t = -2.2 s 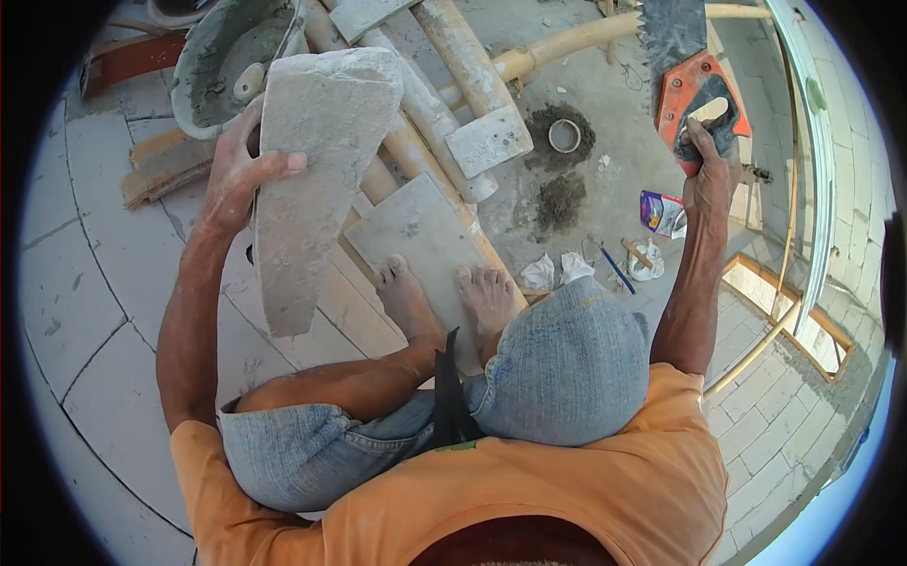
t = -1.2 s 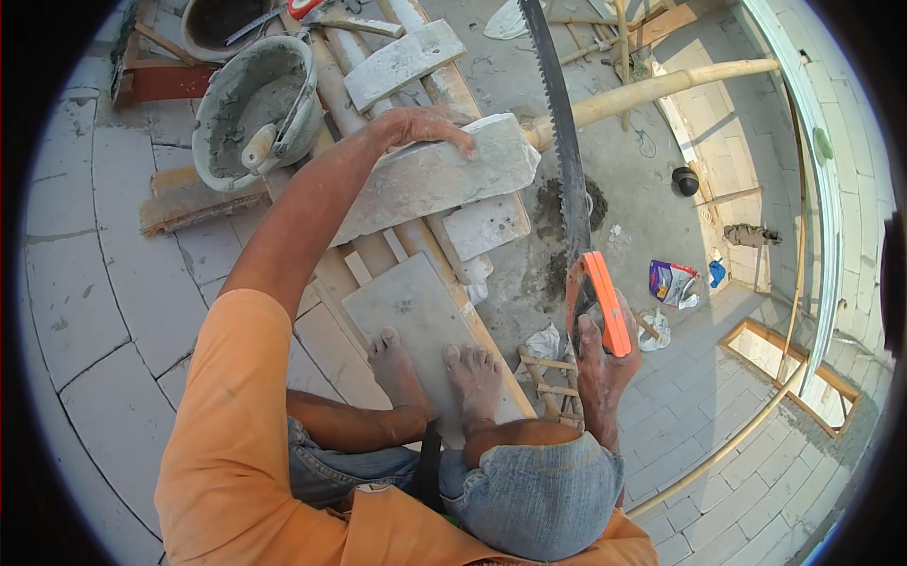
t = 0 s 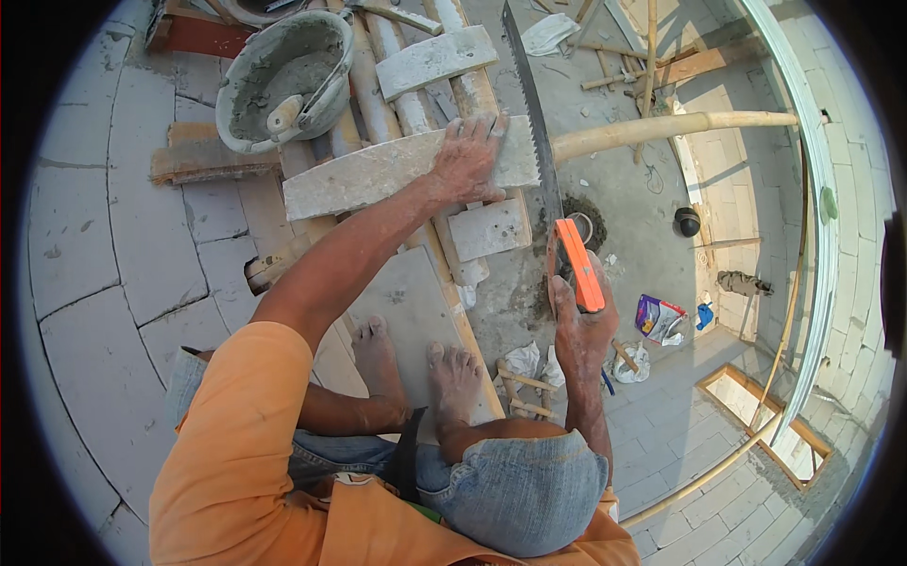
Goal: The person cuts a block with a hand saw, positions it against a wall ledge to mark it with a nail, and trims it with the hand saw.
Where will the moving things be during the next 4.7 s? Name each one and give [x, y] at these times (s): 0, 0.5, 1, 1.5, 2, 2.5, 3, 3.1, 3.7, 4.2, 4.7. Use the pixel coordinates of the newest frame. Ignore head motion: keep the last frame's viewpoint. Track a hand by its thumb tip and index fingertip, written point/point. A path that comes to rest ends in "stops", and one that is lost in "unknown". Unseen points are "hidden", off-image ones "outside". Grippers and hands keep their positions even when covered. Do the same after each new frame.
hand saw with orange handle: [550, 191] [551, 223] [556, 228] [562, 250] [567, 230] [559, 238] [549, 272] [551, 279] [561, 231] [551, 270] [554, 307]
left hand: [496, 194]/[500, 113] [502, 194]/[505, 113] [496, 191]/[500, 114] [487, 188]/[491, 110] [502, 190]/[508, 113] [497, 188]/[504, 115] [495, 182]/[500, 110] [492, 183]/[498, 109] [499, 186]/[510, 116] [484, 180]/[492, 109] [490, 189]/[500, 117]
right hand: [558, 279]/[585, 252] [549, 296]/[572, 267] [568, 332]/[587, 303] [580, 354]/[595, 326] [585, 328]/[598, 302] [569, 323]/[584, 298] [550, 360]/[565, 343] [558, 362]/[573, 345] [571, 313]/[579, 291] [558, 365]/[575, 342] [556, 400]/[574, 374]

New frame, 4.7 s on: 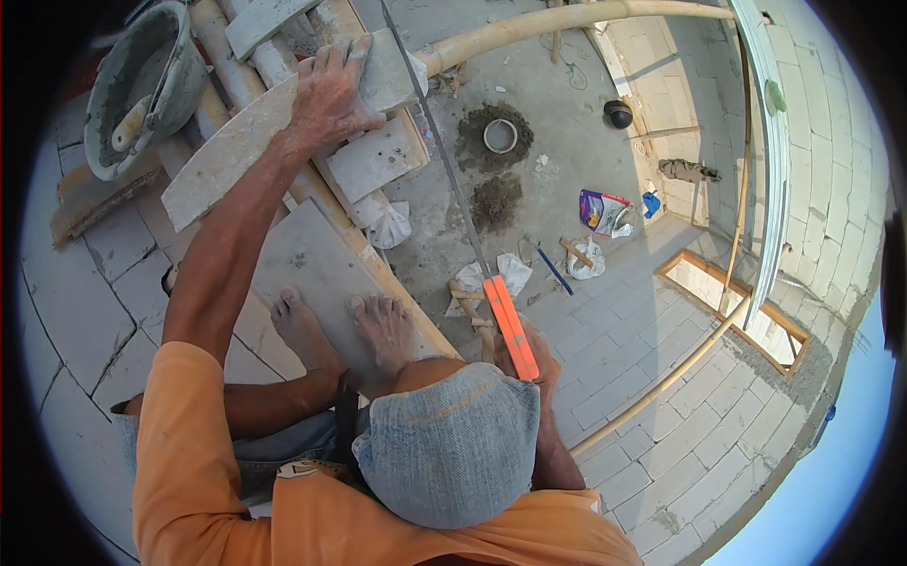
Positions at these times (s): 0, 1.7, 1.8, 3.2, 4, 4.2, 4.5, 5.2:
long white concrete block: [275, 125] [274, 123] [280, 123] [287, 127] [293, 119] [282, 128] [289, 117] [282, 121]
hand saw with orange handle: [469, 226] [468, 198] [463, 167] [465, 189] [468, 168] [465, 227] [467, 174] [477, 225]
left hand: [374, 112]/[366, 31] [387, 121]/[379, 34] [391, 118]/[384, 33] [386, 111]/[384, 32] [389, 106]/[389, 28] [385, 117]/[385, 39] stops
right hand: [496, 332]/[508, 299] [505, 309]/[512, 273] [500, 280]/[508, 244] [492, 281]/[499, 249] [490, 249]/[498, 219] [488, 311]/[502, 281] [483, 264]/[494, 233] [503, 316]/[514, 277]

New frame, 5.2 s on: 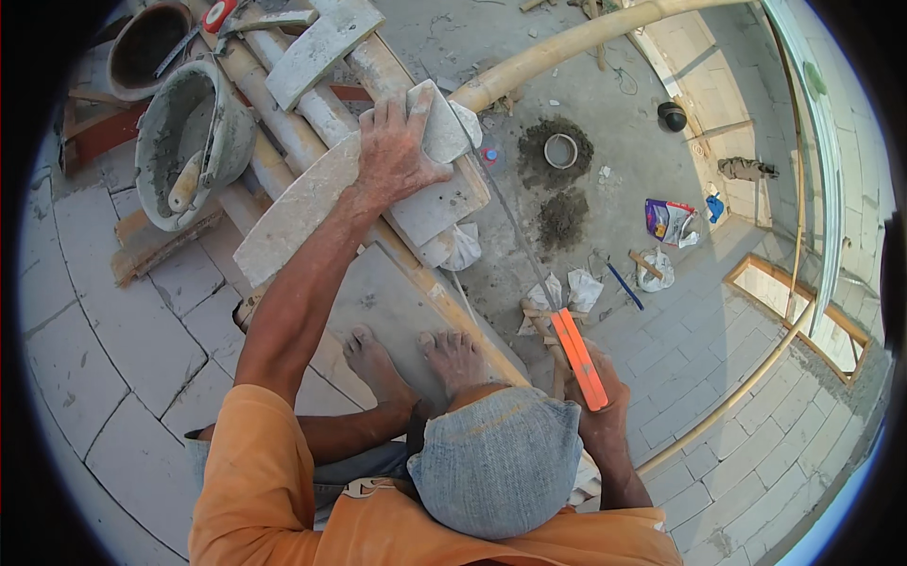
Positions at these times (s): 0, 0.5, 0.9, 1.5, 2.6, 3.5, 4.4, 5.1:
long white concrete block: [335, 175] [331, 176] [373, 180] [357, 183] [330, 184] [351, 169] [347, 185] [358, 203]
hand saw with orange handle: [536, 269] [526, 218] [554, 253] [546, 227] [534, 204] [532, 144] [319, 13] [315, 27]
left hand: [438, 166]/[428, 84] [437, 163]/[430, 81] [431, 160]/[398, 79] [363, 184]/[356, 140] [355, 182]/[320, 126] [247, 265]/[278, 274] [248, 272]/[278, 263] [264, 280]/[289, 266]
right hand: [563, 357]/[573, 320] [556, 300]/[564, 265] [557, 341]/[575, 312] [550, 330]/[563, 309] [547, 307]/[554, 295] [568, 259]/[577, 265] [397, 19]/[351, 5] [384, 21]/[327, 25]

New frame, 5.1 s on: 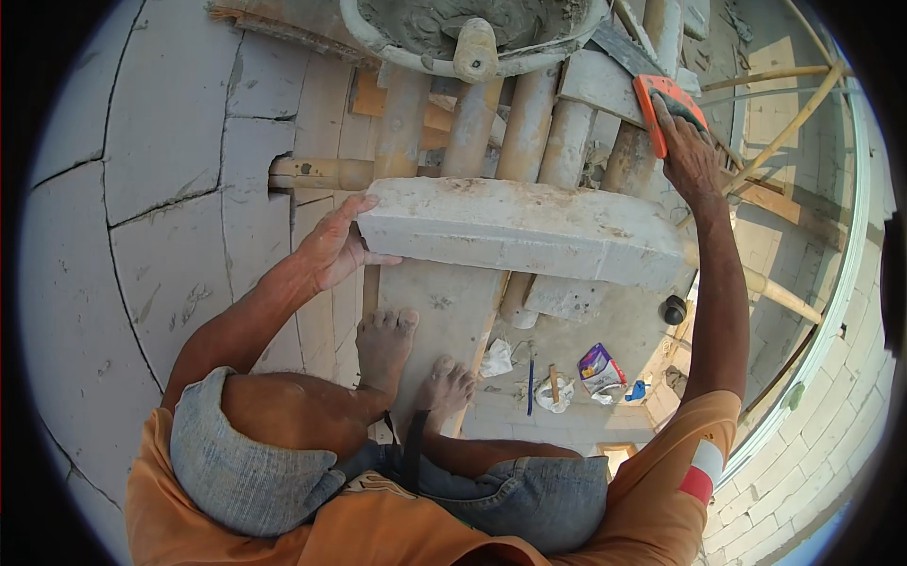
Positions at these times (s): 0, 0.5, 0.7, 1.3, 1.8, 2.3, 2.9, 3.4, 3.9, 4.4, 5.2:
long white concrete block: [522, 229] [517, 232] [516, 232] [516, 232] [521, 223] [520, 227] [529, 229] [536, 210] [534, 191] [533, 183] [526, 186]
hand saw with orange handle: [641, 71] [636, 92] [639, 99] [637, 93] stops
left hand: [370, 188]/[391, 191] [375, 199]/[389, 174] [374, 199]/[389, 169] [374, 194]/[390, 165] [375, 163]/[390, 161] [367, 140]/[387, 188] [368, 195]/[357, 156] [383, 213]/[389, 134] [393, 179]/[397, 116] [400, 168]/[401, 123] [396, 178]/[398, 121]
right hand: [673, 139]/[657, 92] [649, 147]/[639, 93] [654, 148]/[642, 92] [668, 157]/[665, 105] [680, 244]/[672, 214] [692, 221]/[645, 219] [682, 228]/[642, 223] [697, 227]/[653, 213] [669, 239]/[656, 219] [653, 231]/[652, 216] [662, 216]/[654, 196]

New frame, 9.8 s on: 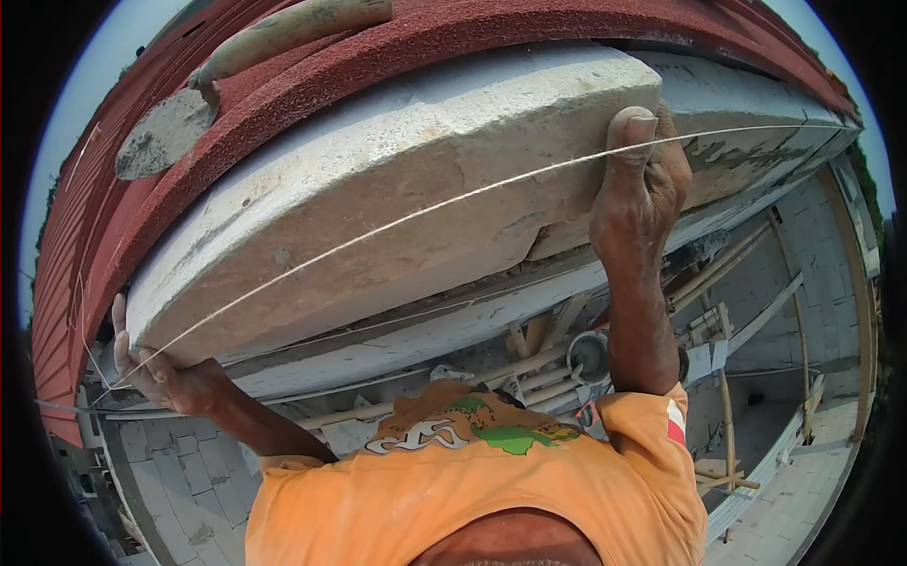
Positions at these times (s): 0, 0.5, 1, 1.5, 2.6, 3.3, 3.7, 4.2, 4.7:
long white concrete block: [390, 205] [376, 201] [387, 185] [400, 169] [404, 168] [367, 135] [369, 138] [374, 139] [374, 181]
left hand: [143, 351]/[120, 322] [156, 338]/[145, 318] [194, 325]/[165, 297] [205, 307]/[170, 284] [224, 313]/[191, 275] [253, 319]/[192, 254] [254, 314]/[190, 262] [257, 318]/[199, 294] [210, 325]/[183, 301]
right hand: [633, 124]/[593, 89] [622, 134]/[623, 90] [584, 197]/[658, 147] [562, 187]/[643, 154] [589, 185]/[630, 148] [596, 180]/[639, 147] [598, 183]/[640, 145] [610, 182]/[643, 148] [653, 271]/[686, 259]

